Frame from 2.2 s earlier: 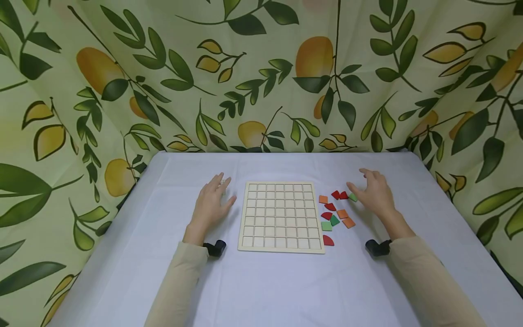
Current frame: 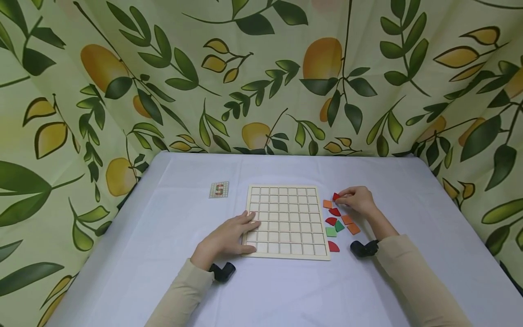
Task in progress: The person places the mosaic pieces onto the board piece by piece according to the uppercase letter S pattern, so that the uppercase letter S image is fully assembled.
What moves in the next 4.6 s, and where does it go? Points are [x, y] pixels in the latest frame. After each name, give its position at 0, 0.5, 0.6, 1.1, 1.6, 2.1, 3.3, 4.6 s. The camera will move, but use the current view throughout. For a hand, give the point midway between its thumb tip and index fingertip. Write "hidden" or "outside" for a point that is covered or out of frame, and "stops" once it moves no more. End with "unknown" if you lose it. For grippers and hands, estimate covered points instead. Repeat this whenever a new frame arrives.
red quarter-circle tile: [336, 196] [329, 195] [327, 195] [323, 195] [316, 196] [308, 198] [295, 198] [292, 199]
right hand: [342, 199] [334, 198] [333, 198] [328, 197] [320, 199] [312, 200] [299, 201] [296, 202]

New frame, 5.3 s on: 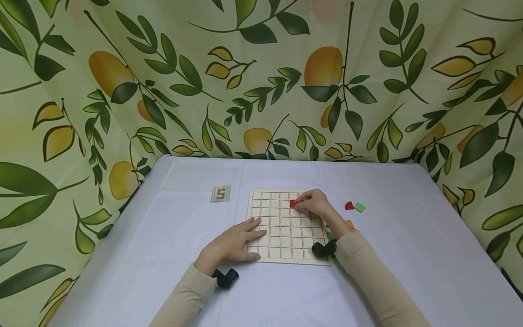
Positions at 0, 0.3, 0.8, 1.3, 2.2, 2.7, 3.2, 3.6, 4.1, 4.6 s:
orange square tile: hidden hidden hidden hidden [328, 209] [328, 209] [327, 207] [327, 206] [322, 204] [313, 204]
right hand: [298, 206] [301, 207] [311, 212] [323, 215] [336, 212] [333, 210] [334, 209] [334, 209] [329, 206] [319, 205]

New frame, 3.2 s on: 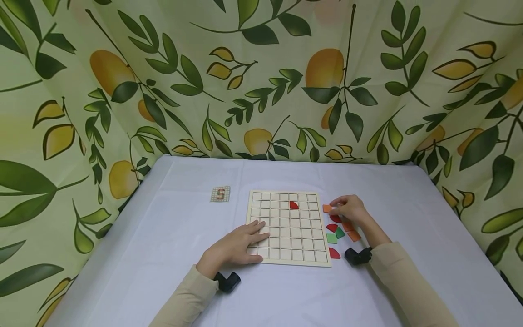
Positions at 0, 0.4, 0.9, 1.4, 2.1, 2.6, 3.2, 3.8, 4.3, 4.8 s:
orange square tile: [327, 208] [327, 207] [322, 205] [313, 205] [300, 206] [293, 206] [287, 204] stops
right hand: [334, 210] [334, 211] [329, 208] [319, 207] [306, 209] [299, 209] [292, 207] [289, 207] [290, 206] [296, 205]

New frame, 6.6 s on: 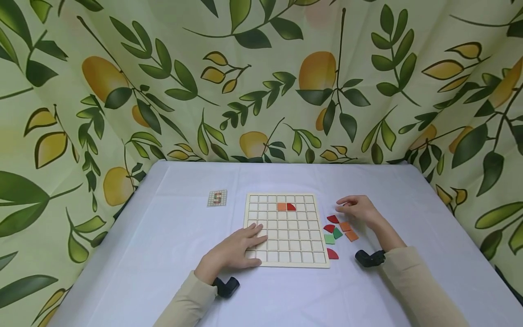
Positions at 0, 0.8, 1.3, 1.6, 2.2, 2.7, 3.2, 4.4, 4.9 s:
red quarter-circle tile: hidden [345, 207] [345, 207] [344, 206] [339, 205] [331, 203] [324, 203] [304, 205] [295, 205]
right hand: [341, 208] [352, 208] [352, 209] [352, 209] [345, 207] [338, 205] [329, 204] [309, 205] [300, 206]

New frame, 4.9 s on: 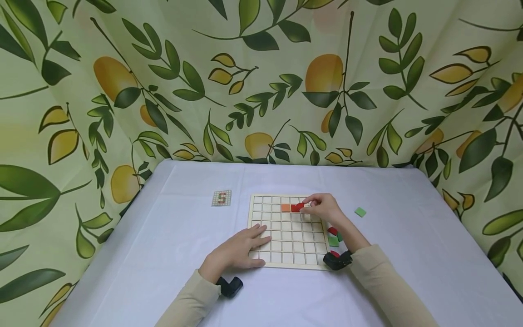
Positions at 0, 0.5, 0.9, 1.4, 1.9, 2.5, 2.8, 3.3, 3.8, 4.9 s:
red quarter-circle tile: [300, 206] [291, 206] [287, 206] [279, 206] stops
right hand: [305, 208] [296, 207] [291, 208] [284, 208] [280, 208] [281, 210] [281, 210] [281, 209] [283, 208] [300, 208]

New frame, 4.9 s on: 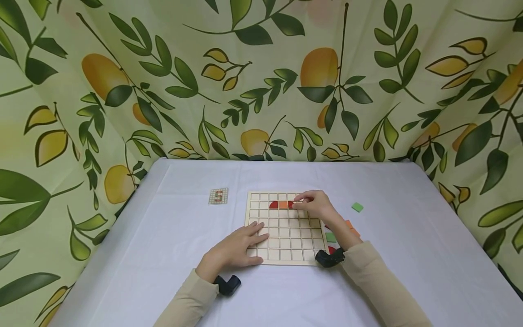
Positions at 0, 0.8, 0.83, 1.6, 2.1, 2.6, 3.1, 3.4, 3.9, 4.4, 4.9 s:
right hand: [297, 205] [318, 205] [319, 205] [342, 205] [354, 202] [363, 206] [365, 210] [365, 211] [365, 212] [365, 212] [358, 209]

